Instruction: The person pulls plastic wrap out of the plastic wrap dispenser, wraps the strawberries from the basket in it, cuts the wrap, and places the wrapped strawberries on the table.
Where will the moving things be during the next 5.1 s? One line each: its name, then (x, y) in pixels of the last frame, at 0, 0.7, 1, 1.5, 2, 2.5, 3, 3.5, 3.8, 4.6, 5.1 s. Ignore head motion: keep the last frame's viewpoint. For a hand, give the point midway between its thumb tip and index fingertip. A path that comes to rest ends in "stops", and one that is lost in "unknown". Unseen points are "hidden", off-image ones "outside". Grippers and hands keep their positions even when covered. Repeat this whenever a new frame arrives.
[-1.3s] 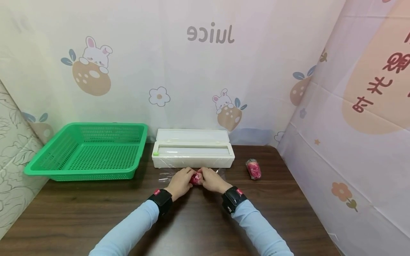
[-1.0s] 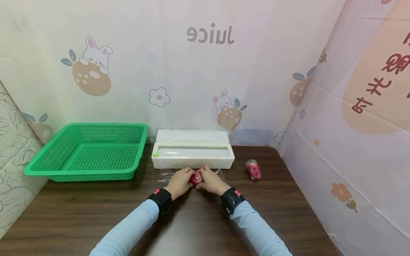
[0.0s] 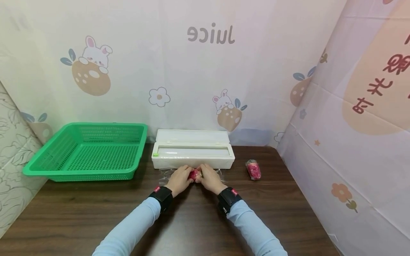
clear plastic wrap sheet: (192, 174) (192, 174) (192, 174) (189, 175) (189, 175) (204, 172) stops
left hand: (199, 176) (199, 176) (197, 177) (178, 157) (164, 159) stops
right hand: (202, 176) (202, 177) (202, 176) (203, 176) (201, 171) (191, 163) (165, 155) (161, 157) (161, 157) (163, 155) (170, 157)

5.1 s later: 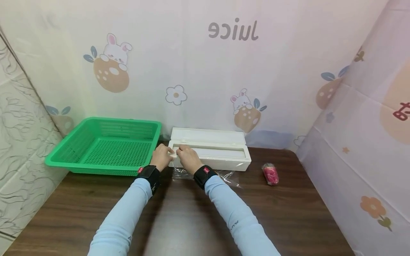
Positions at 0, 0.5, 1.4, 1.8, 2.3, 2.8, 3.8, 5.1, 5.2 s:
right hand: (185, 156) (188, 156) (188, 156) (188, 156) (194, 156) (204, 158) (213, 159) (224, 159) (226, 159)

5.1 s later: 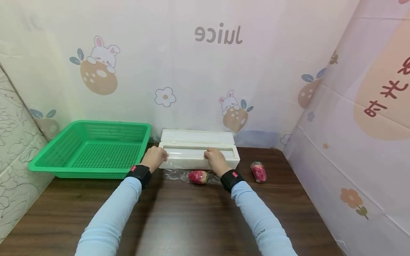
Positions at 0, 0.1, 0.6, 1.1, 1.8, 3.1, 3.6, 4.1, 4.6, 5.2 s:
left hand: (173, 158) (173, 158) (173, 158) (173, 158) (173, 158) (173, 158) (173, 158) (172, 157) (176, 159) (191, 183)
right hand: (213, 158) (215, 158) (222, 159) (229, 159) (240, 160) (235, 157) (203, 176) (203, 177) (204, 178) (205, 183)

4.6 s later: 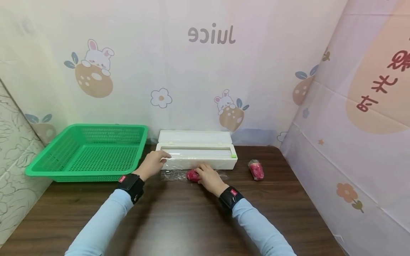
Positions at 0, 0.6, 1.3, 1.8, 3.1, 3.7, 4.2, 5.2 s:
red strawberry: (195, 176) (195, 182) (195, 192) (196, 194) (199, 197) (199, 197) (200, 197) (198, 194)
clear plastic wrap sheet: (191, 175) (194, 177) (193, 186) (193, 188) (197, 194) stops
left hand: (174, 160) (190, 183) (199, 194) (200, 196) (203, 198) (203, 197) (204, 196) (203, 192)
right hand: (202, 177) (203, 182) (201, 193) (201, 194) (213, 189) (203, 192) (203, 189) (205, 193)

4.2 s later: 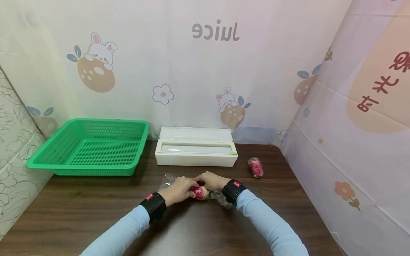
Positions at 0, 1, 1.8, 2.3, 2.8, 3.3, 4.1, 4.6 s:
red strawberry: (200, 193) (198, 190) (197, 186) (198, 184) (198, 182) (198, 181) stops
clear plastic wrap sheet: (198, 191) (198, 188) (197, 185) (197, 183) (198, 182) (198, 181) stops
left hand: (204, 192) (203, 188) (199, 180) (201, 184) (201, 184) (201, 180) stops
right hand: (203, 185) (206, 188) (205, 188) (205, 183) (205, 181) stops

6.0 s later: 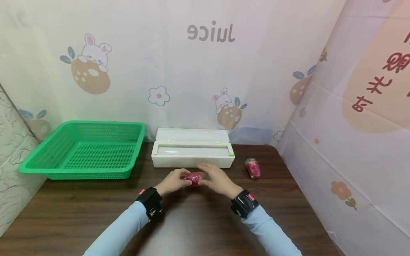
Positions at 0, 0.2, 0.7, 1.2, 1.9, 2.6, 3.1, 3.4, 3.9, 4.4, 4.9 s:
red strawberry: (195, 179) (193, 182) (190, 187) (190, 185) (189, 186) (186, 183) (182, 181) (179, 181) (176, 184) (179, 187) (186, 205)
clear plastic wrap sheet: (195, 179) (193, 182) (190, 187) (189, 185) (188, 186) (186, 183) (182, 181) (179, 181) (176, 184) (179, 187) (187, 203)
left hand: (197, 179) (195, 181) (191, 187) (187, 187) (176, 184) (186, 172) (179, 169) (175, 170) (175, 172) (177, 173) (194, 200)
right hand: (204, 176) (202, 182) (196, 188) (197, 187) (196, 188) (192, 185) (189, 183) (187, 183) (184, 185) (188, 187) (193, 201)

